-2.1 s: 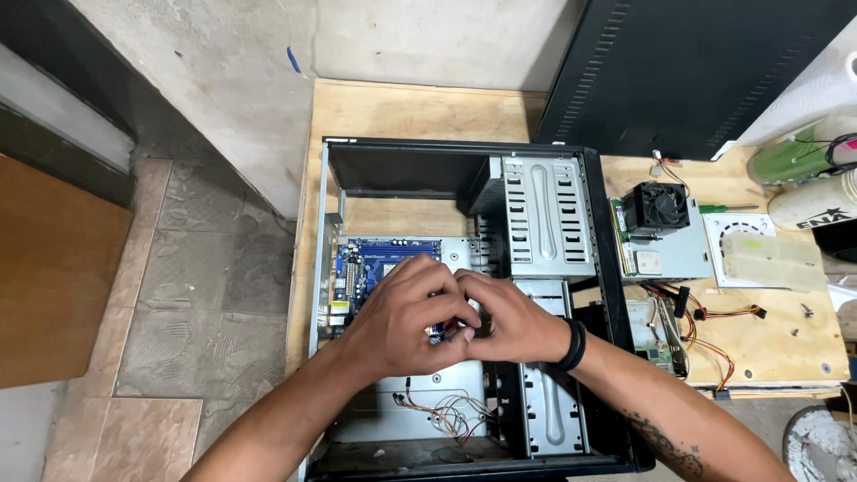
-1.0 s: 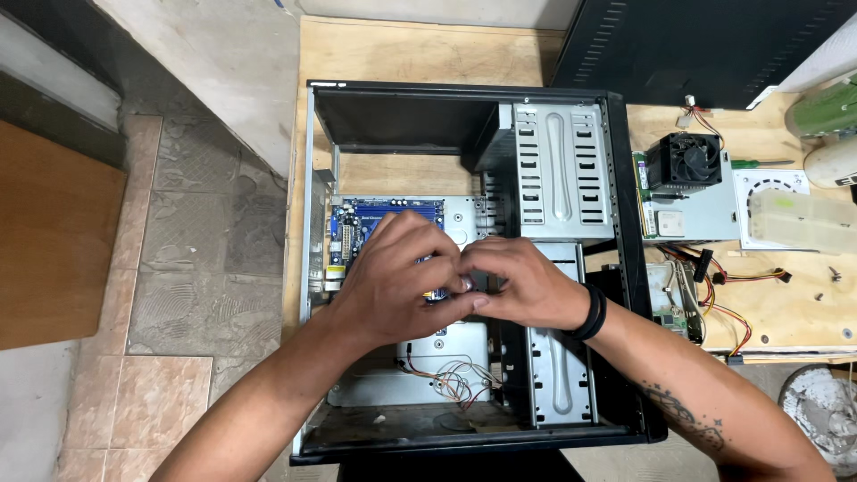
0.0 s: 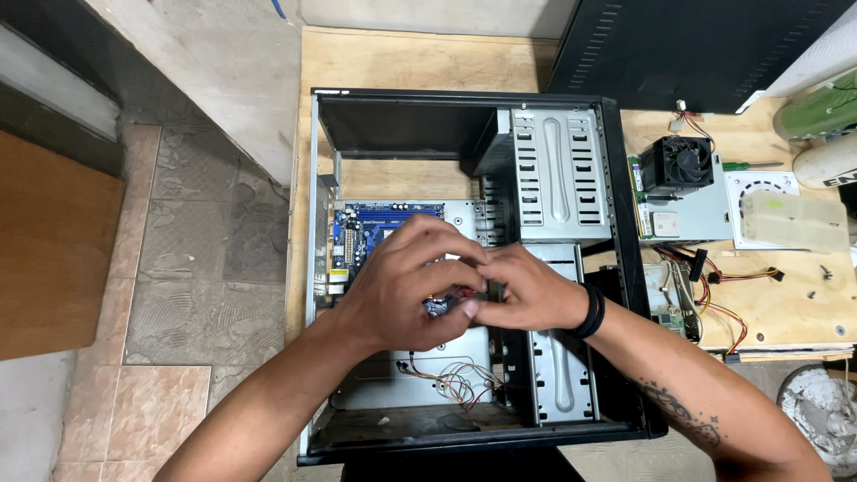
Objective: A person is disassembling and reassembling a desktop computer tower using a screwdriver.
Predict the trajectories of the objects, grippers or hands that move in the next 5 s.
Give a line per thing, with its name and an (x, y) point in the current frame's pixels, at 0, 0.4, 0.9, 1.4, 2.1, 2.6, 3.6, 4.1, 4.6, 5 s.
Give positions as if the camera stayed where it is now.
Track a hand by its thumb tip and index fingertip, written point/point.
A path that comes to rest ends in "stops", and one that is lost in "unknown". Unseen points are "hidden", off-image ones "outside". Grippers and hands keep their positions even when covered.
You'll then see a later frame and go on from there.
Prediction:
red-handled screwdriver: (469, 292) (467, 288) (466, 284) (480, 255) (607, 194) (689, 230) (788, 341) outside (784, 226) (773, 222)
small screw: hidden hidden hidden hidden (464, 267) (515, 276) (746, 327) hidden hidden hidden
left hand: (487, 302)/(480, 291) (477, 285)/(481, 281) (477, 285)/(479, 277) (478, 268)/(458, 250) (459, 251)/(468, 255) (510, 292)/(509, 277) (748, 314)/(720, 315) (680, 277)/(698, 274) (465, 287)/(439, 282) (434, 288)/(414, 279)
right hand: (462, 307)/(473, 300) (457, 295)/(466, 280) (459, 297)/(469, 290) (467, 276)/(460, 254) (624, 177)/(633, 154) (720, 222)/(733, 196) (746, 335)/(746, 323) (829, 283)/(833, 275) (767, 233)/(769, 228) (756, 231)/(768, 226)

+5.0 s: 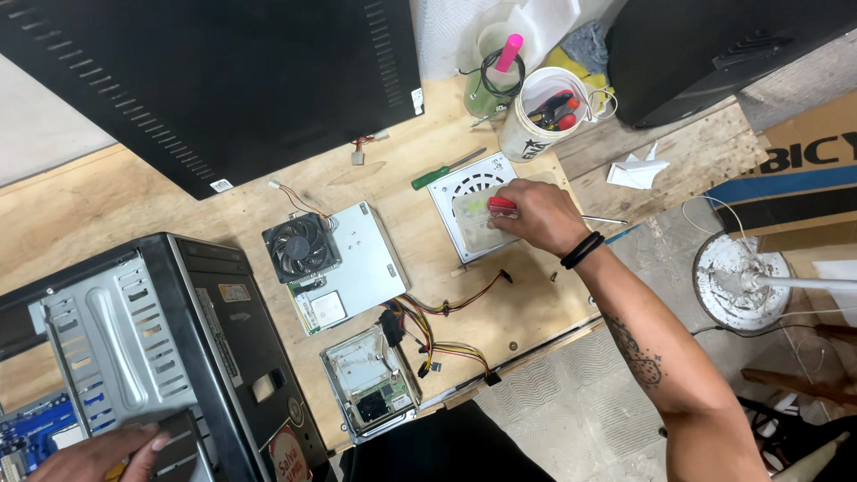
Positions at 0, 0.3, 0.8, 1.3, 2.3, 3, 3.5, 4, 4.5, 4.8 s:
red-handled screwdriver: (506, 206) (519, 205) (437, 255) outside outside outside outside outside outside outside
left hand: (170, 440)/(163, 428) (157, 449)/(148, 443) outside outside outside outside outside outside outside outside
right hand: (493, 223)/(506, 211) (508, 219)/(510, 205) (439, 267)/(410, 229) outside outside outside outside outside outside outside

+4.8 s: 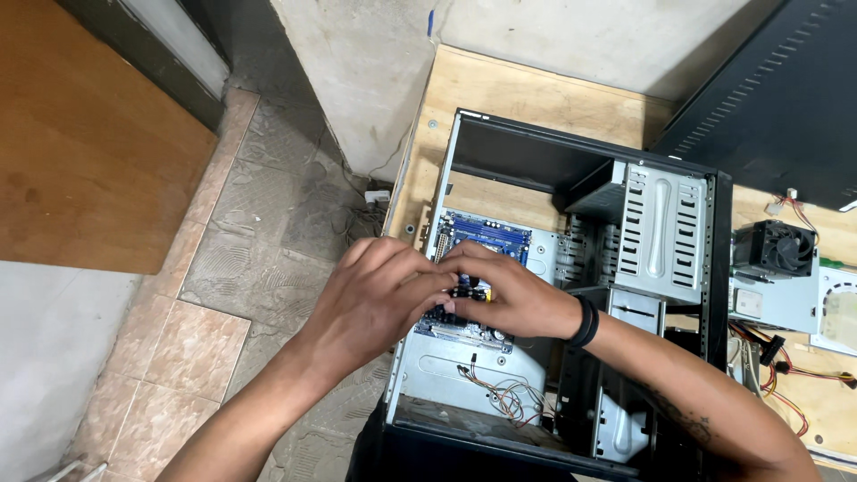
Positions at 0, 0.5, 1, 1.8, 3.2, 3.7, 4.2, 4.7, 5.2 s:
left hand: (442, 291)/(446, 283) (448, 294)/(465, 296) (442, 296)/(451, 296) (436, 297)/(455, 298) (452, 307)/(472, 303) (478, 310)/(443, 290) (461, 310)/(439, 292) (452, 300)/(458, 297) (468, 303)/(455, 272)
right hand: (444, 305)/(436, 286) (443, 311)/(432, 303) (452, 303)/(443, 293) (447, 301)/(440, 282) (445, 302)/(445, 294) (438, 313)/(440, 284) (438, 316)/(434, 283) (456, 312)/(441, 289) (458, 299)/(451, 276)

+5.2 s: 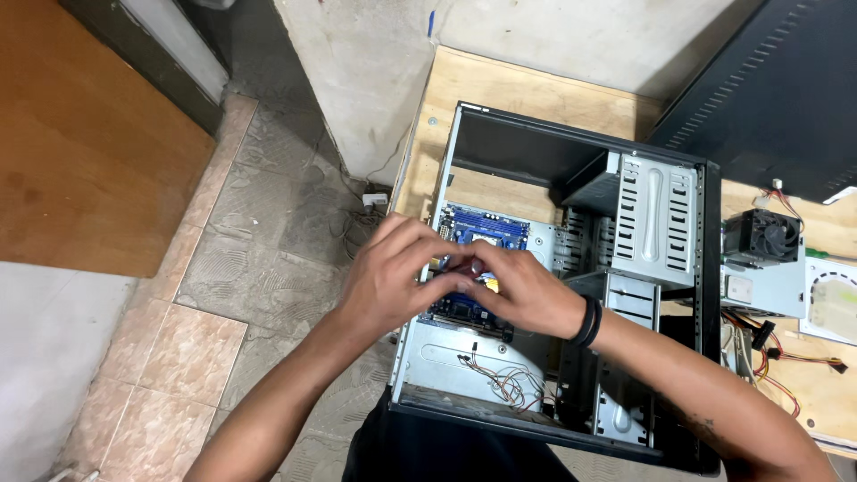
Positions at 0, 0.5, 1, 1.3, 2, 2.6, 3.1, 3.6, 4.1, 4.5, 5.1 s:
red-handled screwdriver: (467, 266) (563, 227) (727, 262) (812, 316) (801, 423) outside outside outside outside outside (816, 343)
small screw: hidden (463, 270) (520, 281) (564, 297) (714, 389) (788, 388) hidden hidden hidden hidden hidden
left hand: (471, 285)/(459, 256) (426, 268)/(434, 257) (517, 290)/(528, 274) (550, 298)/(556, 293) (705, 380)/(702, 374) (829, 377)/(805, 386) (718, 335)/(726, 321) (698, 308)/(688, 302) (731, 314)/(723, 308) (734, 332)/(729, 320) (716, 353)/(709, 337)
right hand: (461, 284)/(454, 262) (572, 232)/(578, 195) (744, 263)/(771, 232) (828, 316)/outside (715, 397)/(716, 377) (793, 399)/(784, 388) outside (831, 320)/(825, 312) outside outside (785, 321)/(792, 301)

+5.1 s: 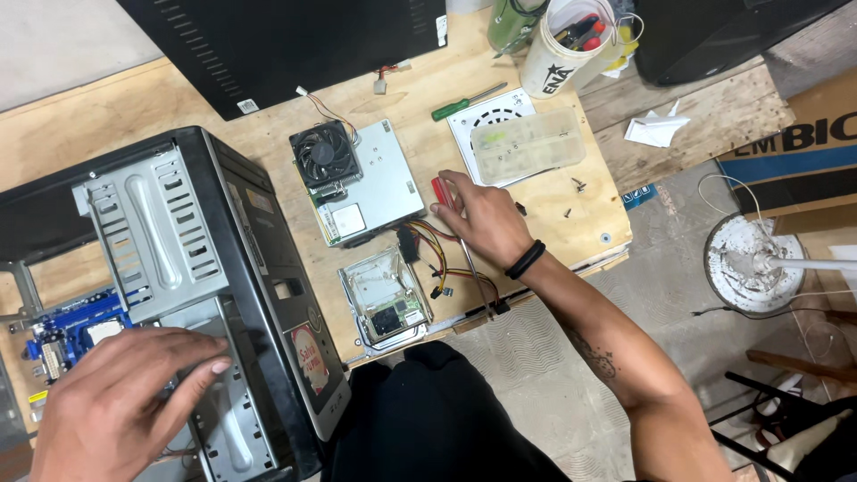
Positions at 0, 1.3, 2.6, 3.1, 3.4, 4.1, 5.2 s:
silver optical drive: (82, 199) (82, 199) (82, 199) (80, 231) (81, 230) (89, 230) (76, 246)
left hand: (220, 372)/(217, 355) (87, 356)/(92, 337) (127, 280)/(158, 277) (118, 248)/(75, 219) (115, 246)/(75, 219) (110, 238)/(88, 226) (80, 267)/(56, 248)
right hand: (436, 207)/(445, 176) (371, 216)/(354, 192) (233, 251)/(252, 196) (181, 217)/(212, 138) (199, 213)/(223, 144) (202, 216)/(210, 180) (188, 227)/(180, 190)

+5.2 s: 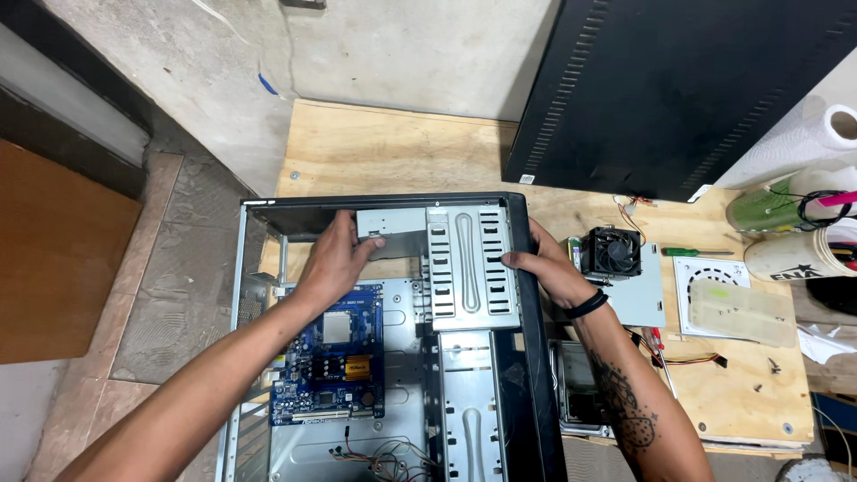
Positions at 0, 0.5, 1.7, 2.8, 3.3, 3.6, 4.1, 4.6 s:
silver optical drive: (392, 229) (388, 231) (353, 269) (667, 457) outside outside outside (752, 458)
left hand: (377, 243)/(355, 219) (371, 258)/(355, 213) (272, 281)/(284, 259) (502, 442)/(497, 404) outside/(681, 473) outside/(661, 456) outside/(671, 478) outside/(701, 437)
right hand: (497, 258)/(495, 227) (500, 253)/(502, 225) (533, 233)/(537, 221) outside/(738, 417) outside/(825, 480) outside/(796, 469) outside outside/(788, 446)

